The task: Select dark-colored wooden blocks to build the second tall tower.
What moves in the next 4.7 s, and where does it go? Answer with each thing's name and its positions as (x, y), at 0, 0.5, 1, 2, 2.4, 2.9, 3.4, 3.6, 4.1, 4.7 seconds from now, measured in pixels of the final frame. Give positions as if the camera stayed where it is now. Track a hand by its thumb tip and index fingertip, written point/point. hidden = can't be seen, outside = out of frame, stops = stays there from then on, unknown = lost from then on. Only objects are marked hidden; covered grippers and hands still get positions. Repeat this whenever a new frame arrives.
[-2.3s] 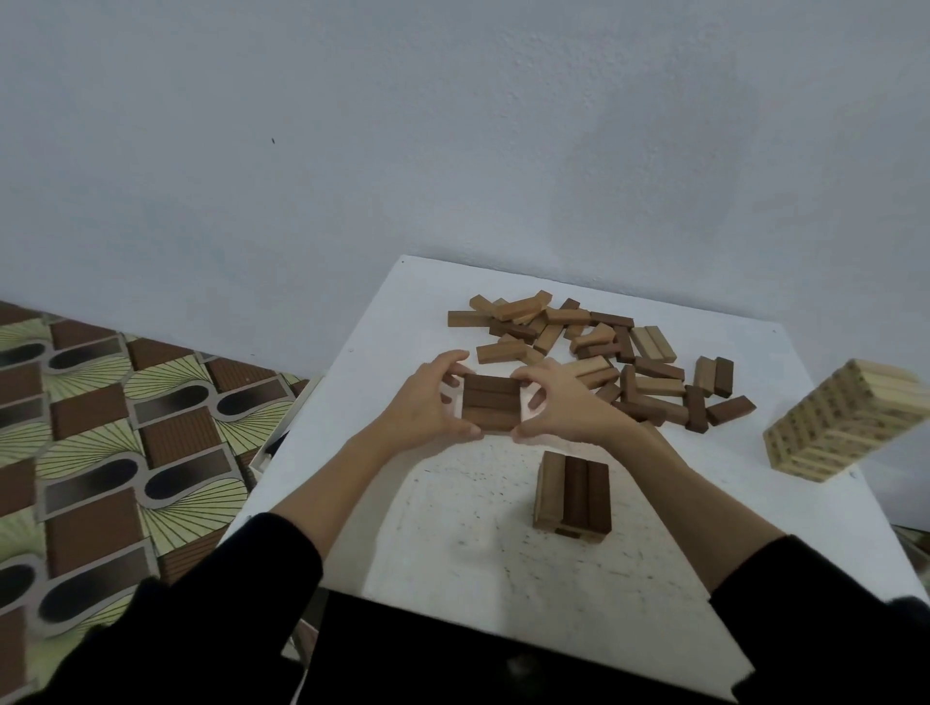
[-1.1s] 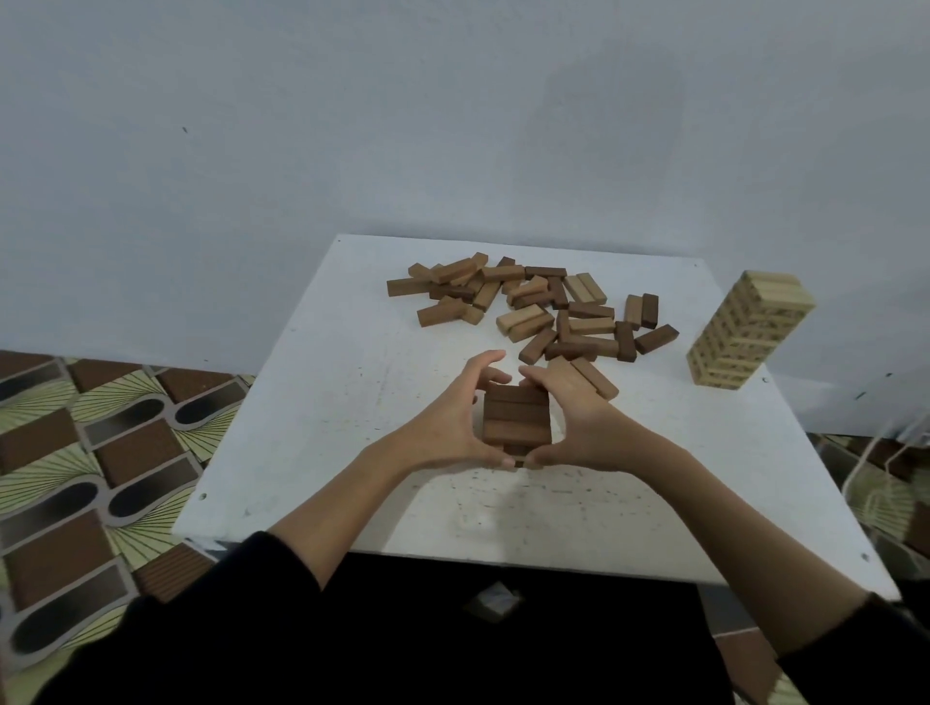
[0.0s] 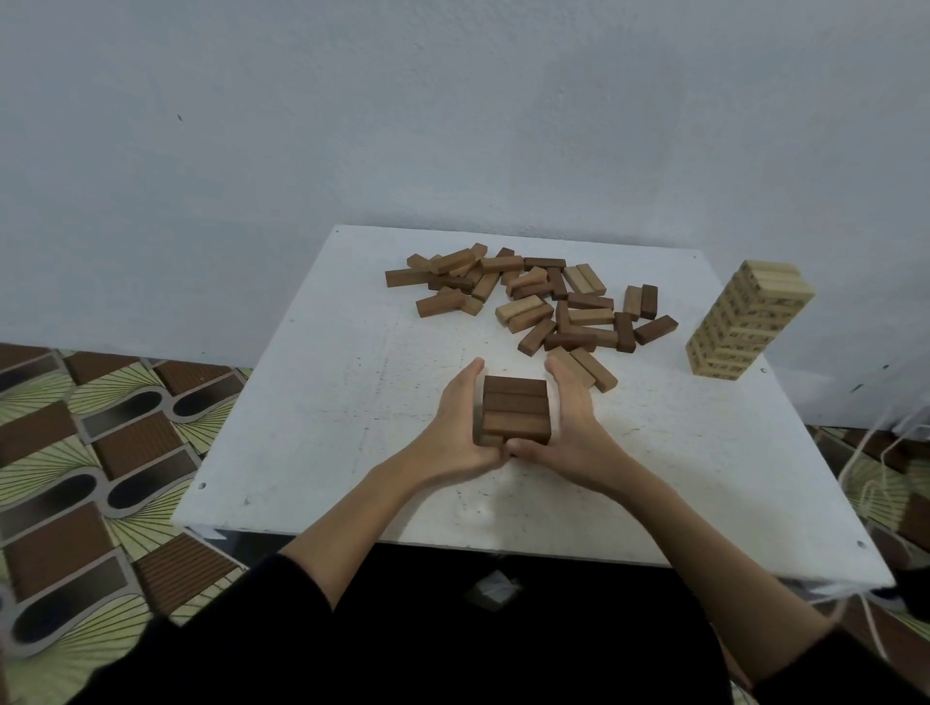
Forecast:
dark brown wooden block: (536, 337) (536, 337) (536, 337) (536, 337) (536, 337) (536, 337) (531, 327) (526, 328) (520, 341) (516, 350)
tan wooden block: (571, 368) (571, 368) (571, 368) (571, 368) (571, 368) (555, 353) (543, 342) (532, 358) stops
medium brown wooden block: (594, 369) (594, 369) (594, 369) (594, 369) (594, 369) (573, 364) (555, 360) (549, 358) stops
left hand: (518, 446)/(483, 355) (515, 454)/(479, 359) (509, 459)/(480, 361) (515, 449)/(518, 349) (523, 445)/(511, 345) (511, 351)/(521, 334) (507, 348)/(527, 330) (508, 345)/(519, 318) (506, 353)/(519, 337) (530, 380)/(536, 320)
right hand: (498, 442)/(545, 353) (501, 435)/(547, 365) (519, 435)/(544, 366) (512, 447)/(508, 346) (505, 445)/(515, 343) (556, 354)/(553, 357) (537, 350)/(549, 338) (542, 344)/(551, 324) (530, 371)/(541, 330) (526, 381)/(535, 324)

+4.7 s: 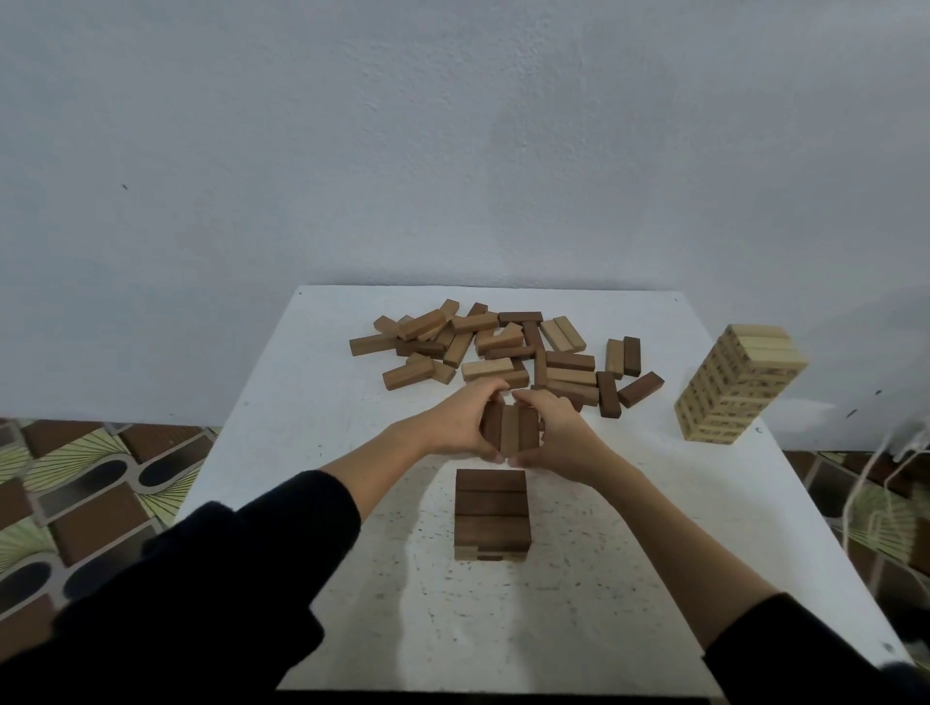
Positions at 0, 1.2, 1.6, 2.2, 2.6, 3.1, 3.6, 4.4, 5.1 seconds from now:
dark brown wooden block: (491, 427) (466, 499) stops
tan wooden block: (510, 429) (491, 498) stops
medium brown wooden block: (529, 427) (516, 494) (518, 497) stops
left hand: (508, 460)/(512, 388) (494, 536)/(494, 417) (494, 548)/(487, 424) (494, 544)/(484, 424) (512, 557)/(473, 419) (432, 460)/(454, 465) (442, 466)/(508, 480) (464, 500)/(435, 447) (492, 561)/(458, 428)
right hand: (503, 460)/(510, 393) (482, 535)/(484, 431) (489, 549)/(492, 433) (485, 547)/(486, 439) (481, 563)/(504, 417) (545, 455)/(502, 455) (535, 458)/(480, 486) (511, 492)/(525, 454) (488, 558)/(508, 431)

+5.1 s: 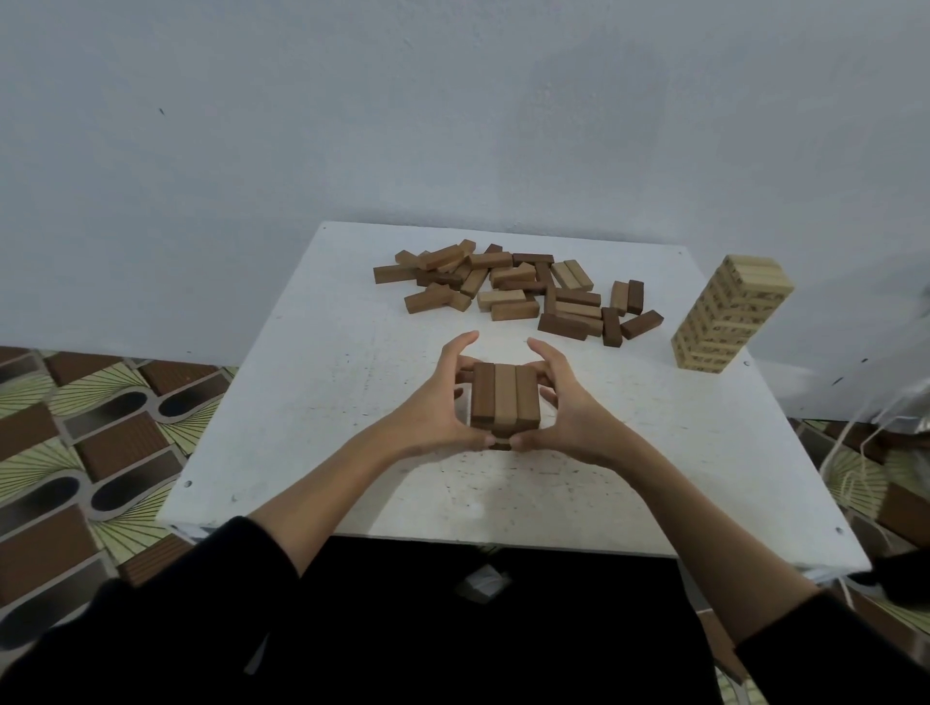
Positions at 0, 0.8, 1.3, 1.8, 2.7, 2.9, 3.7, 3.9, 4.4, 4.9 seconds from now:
brown wooden block: (427, 299) (427, 299) (440, 296) (420, 313) (418, 300) (410, 306) (407, 321) (407, 321) (409, 319) (481, 324)
light brown wooden block: (458, 299) (458, 299) (459, 297) (425, 300) (429, 292) (416, 293) (405, 309) (404, 309) (407, 305) (481, 307)
brown wooden block: (394, 273) (394, 273) (394, 273) (398, 287) (406, 312) (401, 317) (409, 335) (409, 335) (411, 333) (483, 342)
left hand: (504, 443)/(477, 334) (466, 348)/(453, 313) (430, 313)/(441, 292) (392, 297)/(408, 265) (391, 317)/(392, 320) (403, 328)/(388, 310) (408, 345)/(389, 290) (409, 345)/(390, 291) (405, 346)/(389, 284) (469, 355)/(455, 269)
right hand: (500, 443)/(522, 341) (518, 333)/(520, 297) (482, 302)/(473, 315) (429, 315)/(429, 303) (403, 315)/(426, 286) (404, 332)/(416, 280) (412, 347)/(410, 279) (413, 347)/(410, 281) (418, 342)/(409, 278) (487, 354)/(489, 269)

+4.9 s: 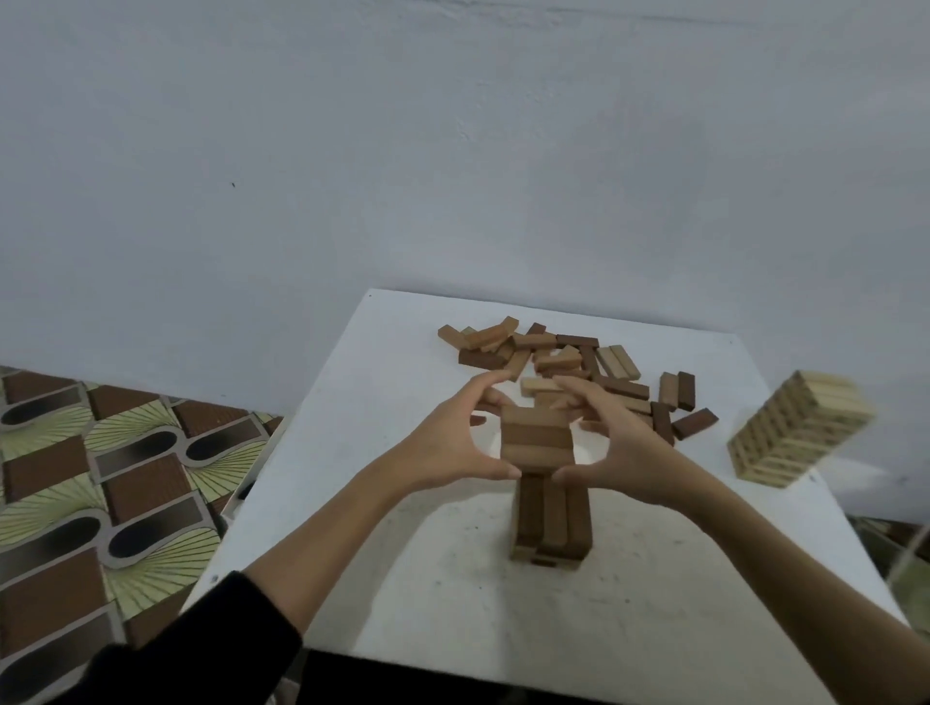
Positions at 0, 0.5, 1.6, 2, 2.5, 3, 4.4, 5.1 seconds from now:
brown wooden block: (536, 435) (563, 499) stops
light brown wooden block: (536, 416) (563, 477) stops
brown wooden block: (538, 455) (563, 524) stops
left hand: (521, 467)/(510, 371) (549, 535)/(538, 430) (564, 548)/(553, 432) (559, 549)/(546, 432) (524, 459)/(519, 439) (528, 479)/(532, 460) (557, 567)/(536, 438) (561, 561)/(533, 437)
right hand: (541, 469)/(545, 373) (568, 538)/(572, 436) (551, 548)/(559, 433) (552, 547)/(559, 434) unknown

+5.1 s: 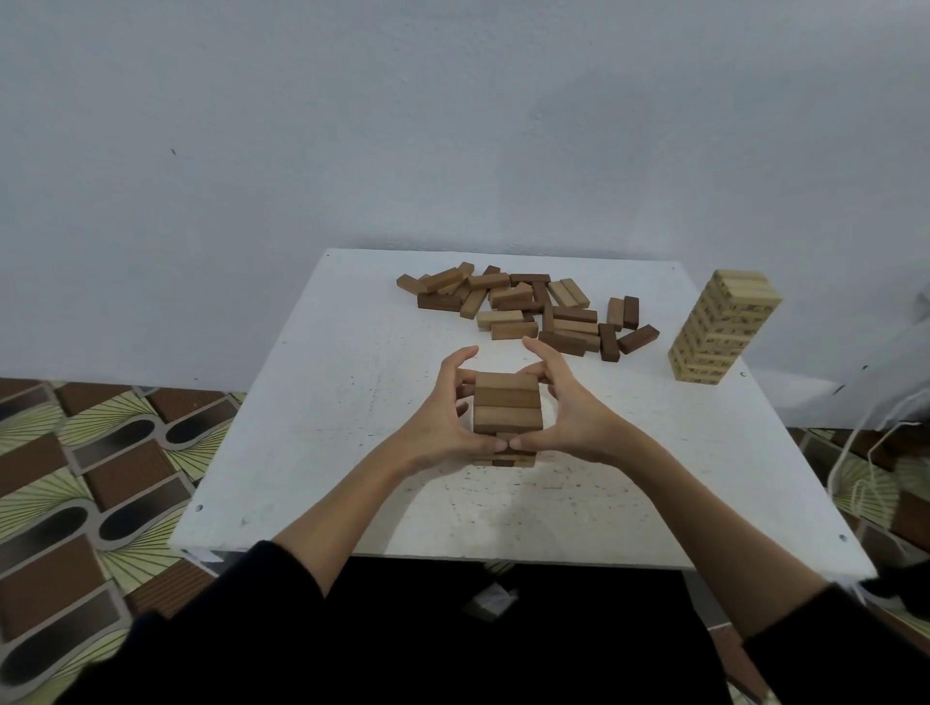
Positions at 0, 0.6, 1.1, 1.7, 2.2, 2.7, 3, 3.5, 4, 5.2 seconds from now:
pale wooden block: (500, 317) (500, 317) (500, 317) (500, 317) (498, 317) (492, 321) (449, 332) (461, 345) stops
reddish brown wooden block: (514, 330) (514, 330) (514, 330) (514, 330) (513, 327) (510, 335) (480, 330) (472, 333) (471, 335) (475, 347)
very dark wooden block: hidden hidden hidden hidden hidden hidden hidden (492, 326) (486, 333) (489, 345)
left hand: (511, 448)/(480, 350) (463, 373)/(473, 362) (467, 380)/(478, 361) (450, 357)/(446, 343) (480, 322)/(482, 304) (496, 318)/(493, 309) (457, 326)/(445, 315) (446, 344)/(458, 321) (477, 366)/(460, 307) (476, 372)/(463, 309)
right hand: (502, 440)/(520, 341) (564, 370)/(537, 363) (554, 374)/(522, 365) (564, 340)/(553, 338) (530, 326)/(527, 316) (524, 330)/(518, 322) (489, 333)/(495, 331) (513, 323)/(498, 322) (484, 357)/(484, 316) (476, 371)/(481, 310)

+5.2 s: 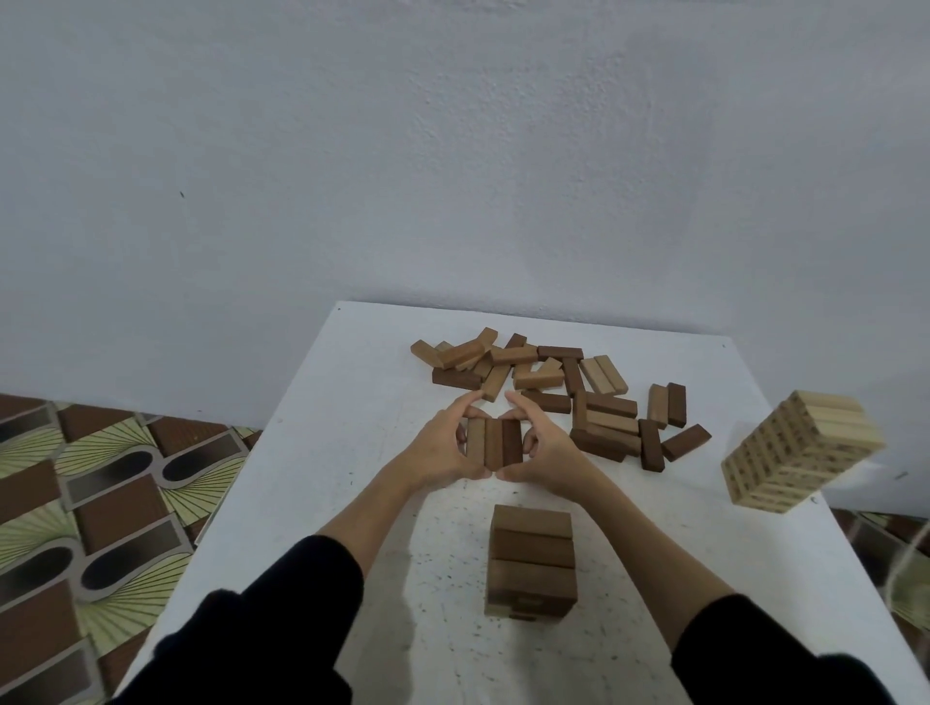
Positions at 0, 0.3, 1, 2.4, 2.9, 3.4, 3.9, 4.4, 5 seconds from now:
pale wooden block: (477, 442) (475, 435) (507, 527) (507, 539) (507, 535) (507, 544) stops
reddish brown wooden block: (494, 443) (494, 436) (535, 534) (537, 548) (537, 542) (535, 550) stops
very dark wooden block: (511, 442) (512, 435) (563, 536) (566, 551) (565, 546) (565, 560) stops
left hand: (494, 475)/(483, 393) (496, 468)/(483, 388) (531, 570)/(514, 434) (539, 594)/(510, 452) (534, 596)/(509, 455) (534, 586)/(483, 445) (473, 484)/(540, 509) (553, 600)/(509, 483) (532, 592)/(508, 458)
right hand: (494, 474)/(504, 396) (500, 472)/(504, 388) (532, 574)/(545, 457) (530, 593)/(549, 462) (531, 594)/(547, 464) (533, 574)/(576, 454) (605, 507)/(557, 483) (538, 567)/(550, 485) (526, 595)/(550, 466)

